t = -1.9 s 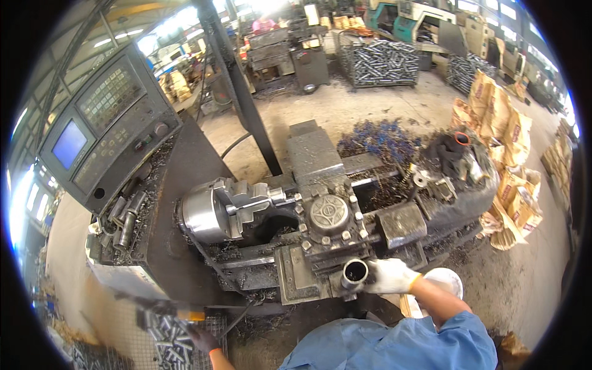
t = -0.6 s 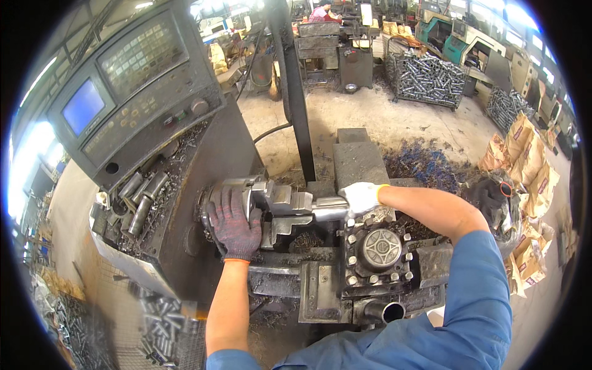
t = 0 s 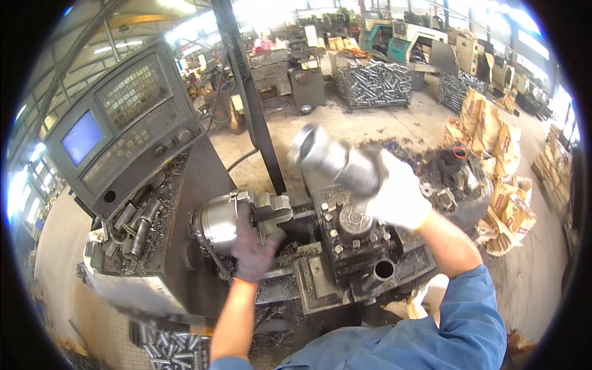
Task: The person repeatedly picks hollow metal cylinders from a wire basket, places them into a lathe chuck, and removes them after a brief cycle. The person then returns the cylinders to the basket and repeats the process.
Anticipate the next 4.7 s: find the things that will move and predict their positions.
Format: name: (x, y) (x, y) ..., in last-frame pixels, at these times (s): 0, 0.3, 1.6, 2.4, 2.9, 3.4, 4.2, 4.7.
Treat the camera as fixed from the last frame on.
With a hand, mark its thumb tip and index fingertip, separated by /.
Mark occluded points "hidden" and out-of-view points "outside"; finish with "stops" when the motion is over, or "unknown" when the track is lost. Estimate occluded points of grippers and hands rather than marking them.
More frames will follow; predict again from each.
hollow steel cylinder: (335, 161) (300, 283) hidden hidden hidden hidden hidden hidden
hollow steel cylinder: (377, 276) (377, 276) (281, 303) (306, 192) (299, 208) stops
steel split sleeve half: (354, 169) (322, 294) (324, 287) hidden hidden hidden hidden hidden
left hand: (277, 237)/(241, 208) (304, 284)/(295, 270) (275, 289)/(290, 291) (254, 302)/(257, 294) (201, 347)/(212, 348) (203, 344)/(211, 341) (192, 176)/(167, 153) outside
right hand: (357, 197)/(362, 154) (322, 314)/(332, 285) (319, 302)/(328, 282) (329, 192)/(317, 179) (314, 220)/(313, 207) (364, 176)/(366, 173) (392, 263)/(386, 253) (321, 350)/(313, 346)

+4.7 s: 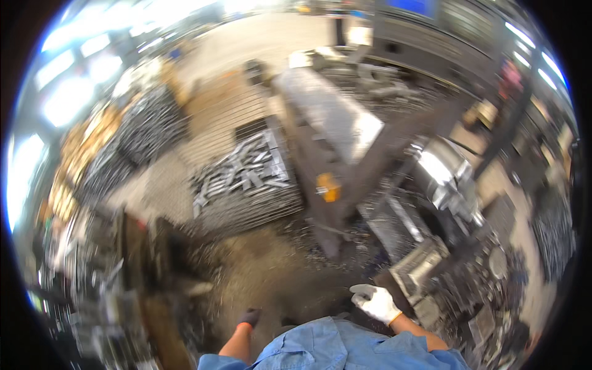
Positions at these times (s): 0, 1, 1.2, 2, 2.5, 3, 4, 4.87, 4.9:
hollow steel cylinder: hidden (106, 369) (106, 369) (106, 369) outside (120, 369) (78, 350) (147, 368) (141, 363)
hollow steel cylinder: hidden (93, 348) (93, 348) (90, 354) outside outside outside outside outside
steel split sleeve half: hidden hidden hidden hidden hidden hidden (84, 345) outside outside
left hand: (261, 311)/(259, 312) outside outside outside outside outside (151, 369)/outside outside outside
right hand: (354, 298)/(353, 289) (203, 300)/(204, 295) (140, 304)/(137, 303) (91, 356)/(90, 352) outside/(108, 367) (124, 368)/(129, 368) (93, 354)/(84, 343) (165, 369)/(159, 365) (158, 366)/(153, 362)

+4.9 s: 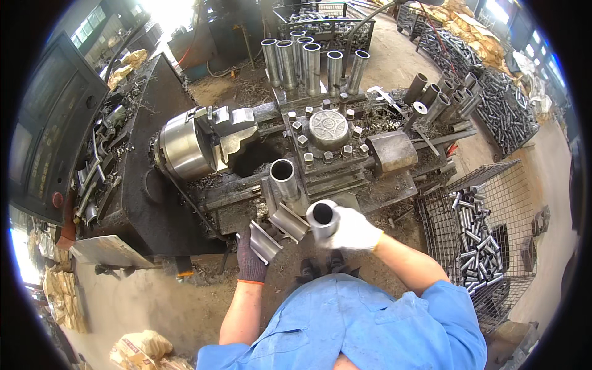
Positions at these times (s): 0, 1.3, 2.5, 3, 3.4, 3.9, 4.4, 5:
hollow steel cylinder: (324, 222) (350, 197) (350, 197) (350, 197) (350, 197) (350, 197) (335, 219) outside
hollow steel cylinder: (287, 183) (256, 181) (267, 126) (264, 118) (264, 118) (264, 118) (264, 118) hidden
steel split sleeve half: (265, 243) (262, 182) hidden hidden hidden hidden hidden hidden
steel split sleeve half: (289, 223) (253, 193) hidden hidden hidden hidden hidden hidden
left hand: (252, 225)/(258, 218) (220, 196)/(244, 177) (179, 288)/(193, 289) (182, 283)/(186, 284) (94, 187)/(73, 181) (227, 239)/(218, 228) (310, 320)/(301, 318) outside
right hand: (322, 244)/(321, 222) (258, 218)/(272, 194) (283, 136)/(291, 124) (294, 99)/(288, 78) (399, 154)/(395, 145) (392, 199)/(388, 189) (328, 227)/(328, 211) outside

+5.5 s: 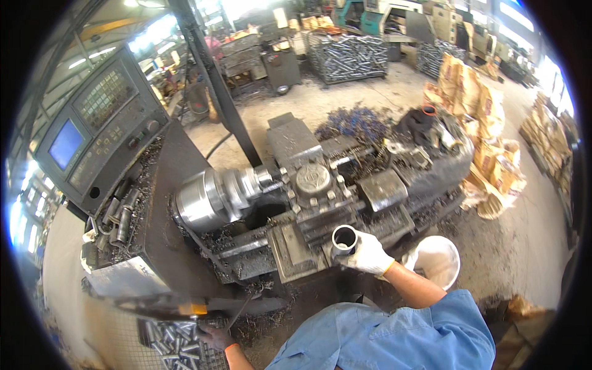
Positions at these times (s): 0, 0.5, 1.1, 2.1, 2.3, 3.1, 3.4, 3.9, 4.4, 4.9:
hollow steel cylinder: (262, 175) (262, 175) (262, 175) (257, 182) (276, 171) (284, 261) (312, 262) (294, 264) (338, 280) hidden
steel split sleeve half: hidden hidden hidden hidden hidden (300, 265) (324, 267) (317, 280) (291, 250) (293, 245)
steel split sleeve half: hidden hidden hidden hidden hidden (286, 270) (310, 271) (286, 270) (268, 270) (284, 272)
left hand: (201, 326)/(196, 325) (204, 319)/(201, 321) (221, 245)/(196, 240) (210, 174)/(200, 166) (210, 173)/(202, 166) (277, 213)/(291, 218) (202, 135)/(203, 135) (286, 248)/(295, 248) (247, 253)/(268, 249) (262, 251)/(290, 251)
right hand: (337, 261)/(339, 239) (366, 208)/(359, 200) (335, 145)/(332, 143) (275, 193)/(280, 182) (304, 176)/(297, 162) (285, 285)/(289, 264) (309, 289)/(315, 263) (307, 283)/(313, 288) (364, 300)/(361, 292) (377, 256)/(381, 230)

